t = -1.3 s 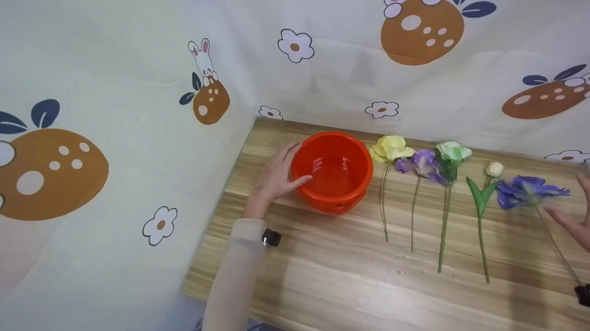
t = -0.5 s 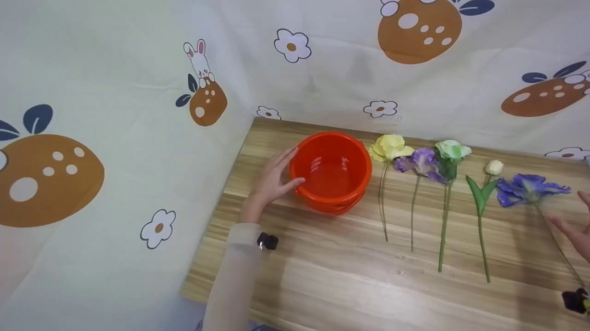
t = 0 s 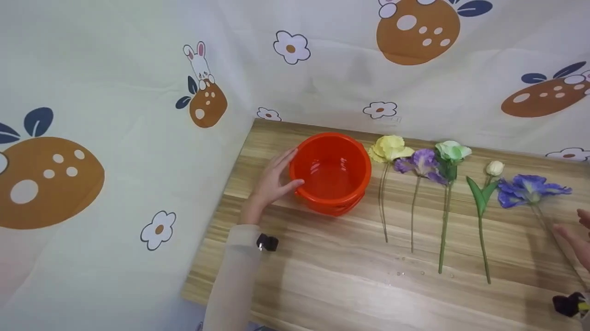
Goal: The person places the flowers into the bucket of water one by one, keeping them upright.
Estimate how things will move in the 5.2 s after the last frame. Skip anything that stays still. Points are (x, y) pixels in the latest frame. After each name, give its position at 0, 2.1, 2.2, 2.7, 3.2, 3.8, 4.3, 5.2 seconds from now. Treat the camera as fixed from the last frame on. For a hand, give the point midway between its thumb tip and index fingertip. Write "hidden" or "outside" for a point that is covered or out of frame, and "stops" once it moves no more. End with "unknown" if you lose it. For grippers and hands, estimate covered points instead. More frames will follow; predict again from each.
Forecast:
blue iris flower: (532, 196) hidden (531, 196) (531, 194) (536, 192) (538, 185) (536, 177) (522, 163)

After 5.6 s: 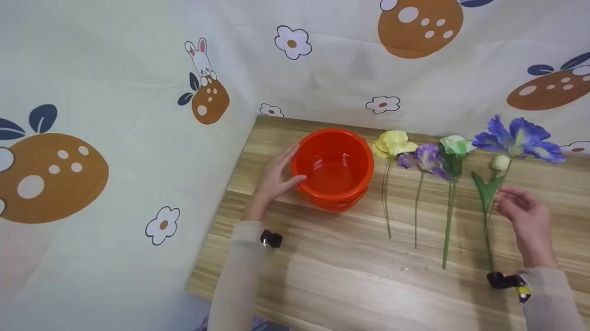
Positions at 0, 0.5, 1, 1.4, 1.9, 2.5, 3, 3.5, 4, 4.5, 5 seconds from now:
blue iris flower: (515, 149) (500, 142) (483, 133) (472, 126) (462, 120) (450, 104) (435, 91) (425, 89) (400, 111) (383, 119) (356, 113)
right hand: (494, 196) (476, 188) (460, 181) (446, 173) (432, 166) (416, 148) (400, 133) (389, 131) (374, 144) (362, 147) (344, 145)

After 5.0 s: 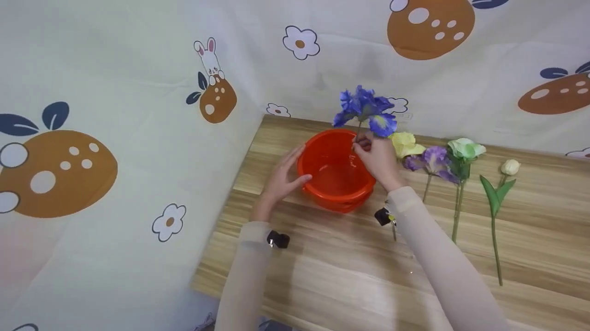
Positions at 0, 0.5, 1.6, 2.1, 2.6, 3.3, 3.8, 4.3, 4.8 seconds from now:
blue iris flower: (363, 114) (348, 116) (334, 125) stops
right hand: (351, 146) (336, 151) (328, 159) (331, 158) (333, 156) (343, 150) (399, 151) (484, 171) (518, 199)

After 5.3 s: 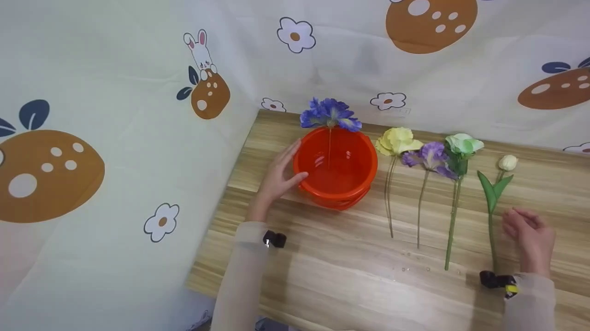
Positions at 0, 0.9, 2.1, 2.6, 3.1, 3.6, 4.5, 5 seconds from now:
white tulip with green leaves: (491, 208) (492, 208) (490, 206) (492, 200) (493, 187) (487, 173) (442, 139) (415, 120)
right hand: (508, 213) (486, 222) (483, 219) (484, 213) (484, 202) (477, 191) (429, 161) (402, 140)

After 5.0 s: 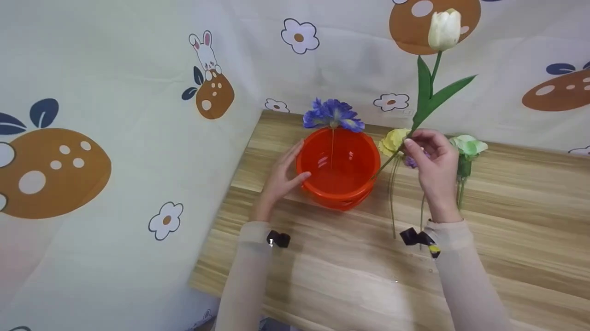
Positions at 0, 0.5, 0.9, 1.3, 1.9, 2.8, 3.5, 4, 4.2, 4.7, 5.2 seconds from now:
white tulip with green leaves: (418, 120) (383, 121) (355, 128) (342, 135) (334, 142) (322, 144) stops
right hand: (405, 141) (373, 141) (350, 147) (342, 152) (335, 162) (335, 153) (363, 141) (407, 136) (426, 139) (457, 157) (469, 180)

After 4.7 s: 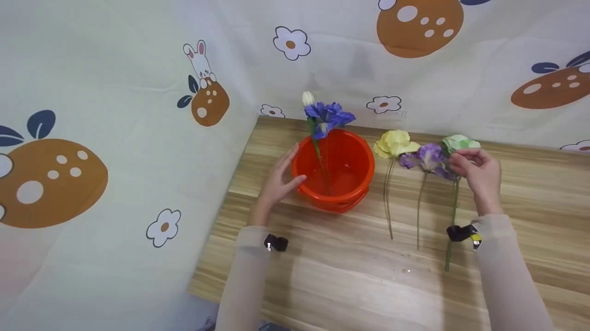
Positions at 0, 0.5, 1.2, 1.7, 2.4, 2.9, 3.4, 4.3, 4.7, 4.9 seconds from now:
right hand: (449, 157) (462, 178) (461, 197) (461, 201) (452, 202) (448, 203) (447, 200) (451, 193) (449, 190) (447, 187)

